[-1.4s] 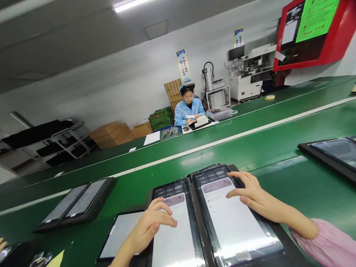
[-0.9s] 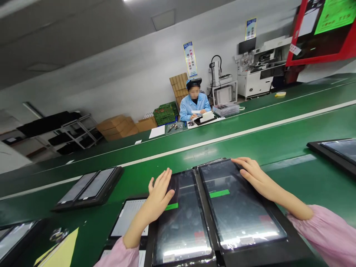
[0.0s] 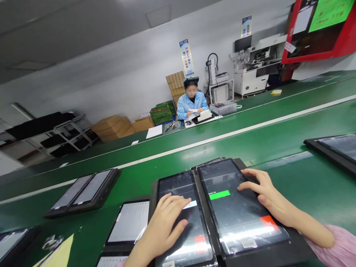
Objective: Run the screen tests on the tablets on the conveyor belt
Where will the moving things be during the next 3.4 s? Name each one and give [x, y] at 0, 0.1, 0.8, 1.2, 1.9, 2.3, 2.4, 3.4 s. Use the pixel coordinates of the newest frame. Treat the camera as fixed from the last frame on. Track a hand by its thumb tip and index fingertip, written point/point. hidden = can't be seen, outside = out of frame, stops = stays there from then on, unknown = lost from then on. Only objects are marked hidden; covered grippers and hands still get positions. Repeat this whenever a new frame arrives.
left hand: [185, 220]/[191, 203] [188, 226]/[195, 209] [158, 216]/[157, 189] [197, 190]/[195, 178] [193, 179]/[197, 188] [194, 178]/[198, 187] [192, 177]/[198, 184] [192, 179]/[197, 185]
right hand: [258, 198]/[238, 191] [258, 198]/[238, 192] [239, 223]/[225, 207] [227, 210]/[226, 213] [245, 176]/[242, 173] [245, 176]/[241, 171] stops

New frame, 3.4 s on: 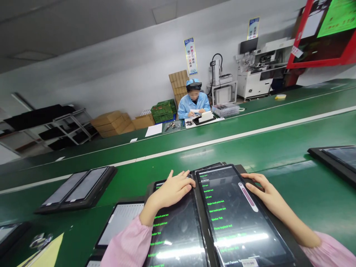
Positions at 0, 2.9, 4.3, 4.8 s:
black tray holding two tablets: [207, 219] [327, 187] outside [320, 163]
black tray holding two tablets: hidden [223, 184] [223, 184] [201, 215]
left hand: [191, 184]/[195, 190] [242, 184]/[239, 180] [178, 185]/[176, 176] [186, 180]/[188, 176]
right hand: [246, 183]/[241, 177] outside [298, 163]/[294, 161] [227, 176]/[224, 169]

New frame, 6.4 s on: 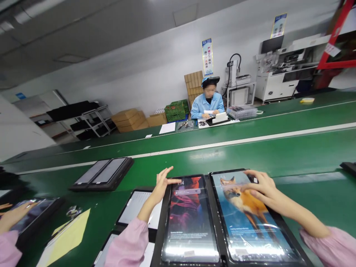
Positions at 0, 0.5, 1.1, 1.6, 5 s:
left hand: [168, 178]/[178, 180] [155, 192]/[159, 195] [162, 223]/[164, 214] [168, 235]/[174, 218] [175, 223]/[175, 208]
right hand: [249, 191]/[242, 192] [262, 189]/[258, 189] [240, 233]/[231, 218] [265, 220]/[253, 214] [265, 207]/[250, 194]

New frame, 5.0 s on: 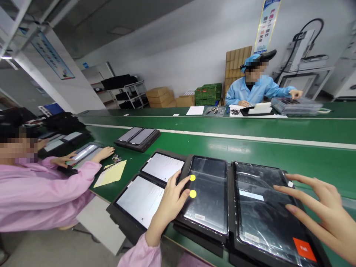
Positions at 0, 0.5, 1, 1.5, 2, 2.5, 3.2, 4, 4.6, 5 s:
left hand: [189, 188]/[190, 178] [191, 192]/[193, 196] [182, 199]/[188, 187] [185, 200]/[190, 178] [190, 194]/[193, 179] [212, 164]/[210, 158] [214, 168]/[220, 167] [228, 149]/[225, 159] [230, 150]/[225, 159] [226, 157]/[227, 159]
right hand: [292, 207]/[277, 189] [302, 215]/[288, 199] [293, 217]/[278, 199] [261, 208]/[250, 193] [277, 214]/[265, 193] [271, 169]/[264, 163] [269, 167]/[258, 170] [278, 161]/[265, 159] [274, 161]/[269, 169] [275, 150]/[270, 162]

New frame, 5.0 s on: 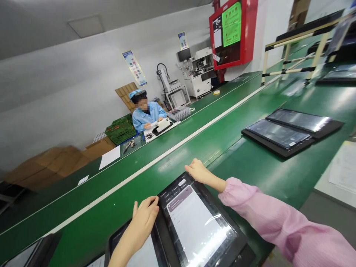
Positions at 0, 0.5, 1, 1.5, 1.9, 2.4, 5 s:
left hand: [154, 206]/[161, 201] [140, 214]/[147, 204] [138, 243]/[145, 235] [141, 247]/[144, 229] outside/[142, 245] outside/[156, 256] unknown
right hand: [181, 166]/[186, 176] [187, 172]/[186, 180] [202, 199]/[199, 203] [204, 191]/[198, 185] [214, 210]/[204, 204] [215, 214]/[203, 200] unknown

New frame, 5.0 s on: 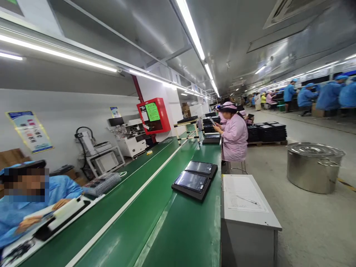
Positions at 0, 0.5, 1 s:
black tray holding two tablets: hidden outside [181, 241]

